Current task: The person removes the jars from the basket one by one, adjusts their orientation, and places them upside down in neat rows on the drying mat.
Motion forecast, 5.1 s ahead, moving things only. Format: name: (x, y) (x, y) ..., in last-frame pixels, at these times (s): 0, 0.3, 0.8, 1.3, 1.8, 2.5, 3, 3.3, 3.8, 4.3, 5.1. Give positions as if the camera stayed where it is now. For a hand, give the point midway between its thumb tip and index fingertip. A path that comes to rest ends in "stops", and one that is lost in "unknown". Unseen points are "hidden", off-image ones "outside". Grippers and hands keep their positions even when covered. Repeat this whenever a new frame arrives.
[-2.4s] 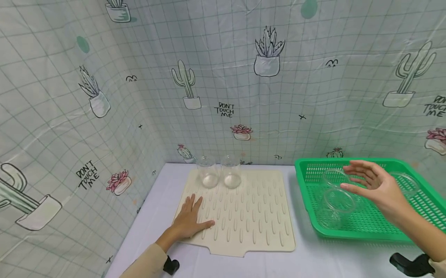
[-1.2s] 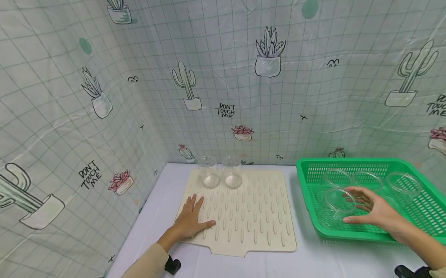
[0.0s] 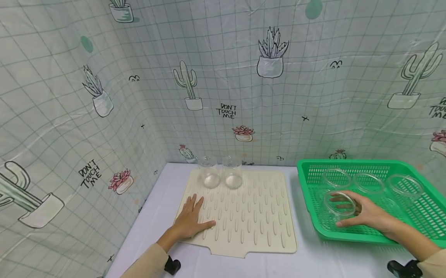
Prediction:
clear plastic jar: (336, 211) (340, 210) (355, 207) (366, 196) (352, 189) (330, 176) (309, 172) (300, 169) (291, 168) (290, 170) (284, 169)
right hand: (334, 204) (339, 202) (353, 199) (363, 188) (350, 183) (322, 176) (302, 171) (291, 170) (280, 171) (276, 170) (303, 159)

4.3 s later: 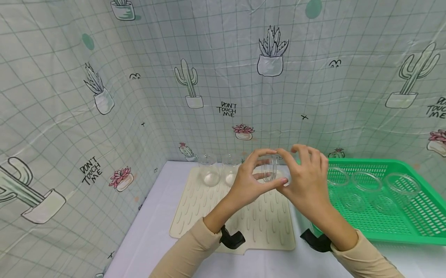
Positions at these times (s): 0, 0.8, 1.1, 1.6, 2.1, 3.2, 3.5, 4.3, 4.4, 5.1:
clear plastic jar: (289, 168) (284, 167) (282, 166) (283, 165) (285, 168) (277, 165) (272, 166) (260, 176) (260, 175) (257, 172)
left hand: (281, 166) (270, 165) (267, 163) (268, 164) (270, 167) (233, 172) (224, 181) (211, 197) (210, 198) (206, 206)
right hand: (276, 168) (302, 158) (310, 156) (305, 164) (303, 165) (292, 156) (286, 155) (263, 159) (262, 159) (259, 160)

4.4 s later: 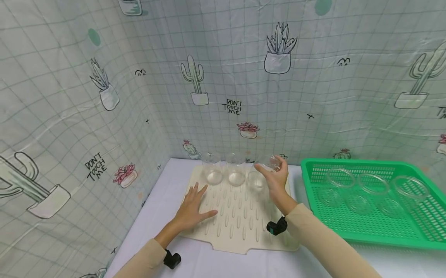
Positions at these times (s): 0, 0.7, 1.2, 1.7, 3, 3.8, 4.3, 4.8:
left hand: (214, 197) (210, 204) (210, 206) unknown
right hand: (267, 159) (263, 159) (259, 160) (262, 160) (335, 132) (406, 155) (419, 165) (416, 173)

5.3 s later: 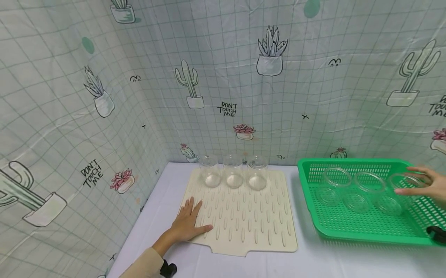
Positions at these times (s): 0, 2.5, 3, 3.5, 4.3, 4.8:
clear plastic jar: (398, 195) (422, 176) hidden hidden (343, 163) (319, 167)
left hand: (208, 212) (208, 212) (208, 212) (208, 212) (208, 200) (220, 178)
right hand: (400, 174) (421, 195) unknown

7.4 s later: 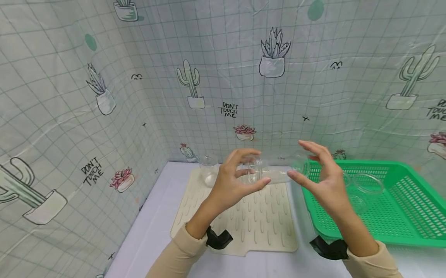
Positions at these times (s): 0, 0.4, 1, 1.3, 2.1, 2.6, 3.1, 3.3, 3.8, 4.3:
clear plastic jar: (278, 168) (278, 165) (279, 167) (279, 168) (274, 169) (261, 168) (238, 175) (231, 178) (223, 183) (213, 191)
left hand: (265, 167) (261, 164) (260, 165) (260, 165) (244, 166) (222, 175) (210, 191) (206, 198) (202, 210) (200, 215)
right hand: (295, 159) (306, 157) (296, 163) (294, 163) (288, 161) (276, 157) (253, 164) (246, 166) (230, 173) (217, 180)

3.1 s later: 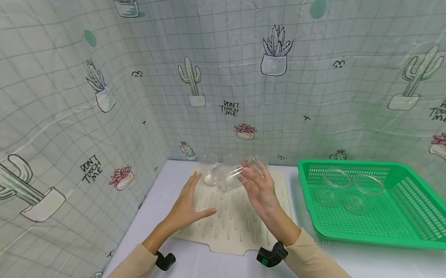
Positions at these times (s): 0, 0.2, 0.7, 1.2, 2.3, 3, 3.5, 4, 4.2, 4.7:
clear plastic jar: (238, 175) (231, 177) (222, 182) (213, 190) (203, 193) stops
left hand: (209, 190) (206, 196) (201, 208) (199, 214) unknown
right hand: (253, 163) (246, 165) (230, 172) (216, 179) (203, 184) (201, 182) (206, 171) (238, 158) (254, 155) (311, 146)

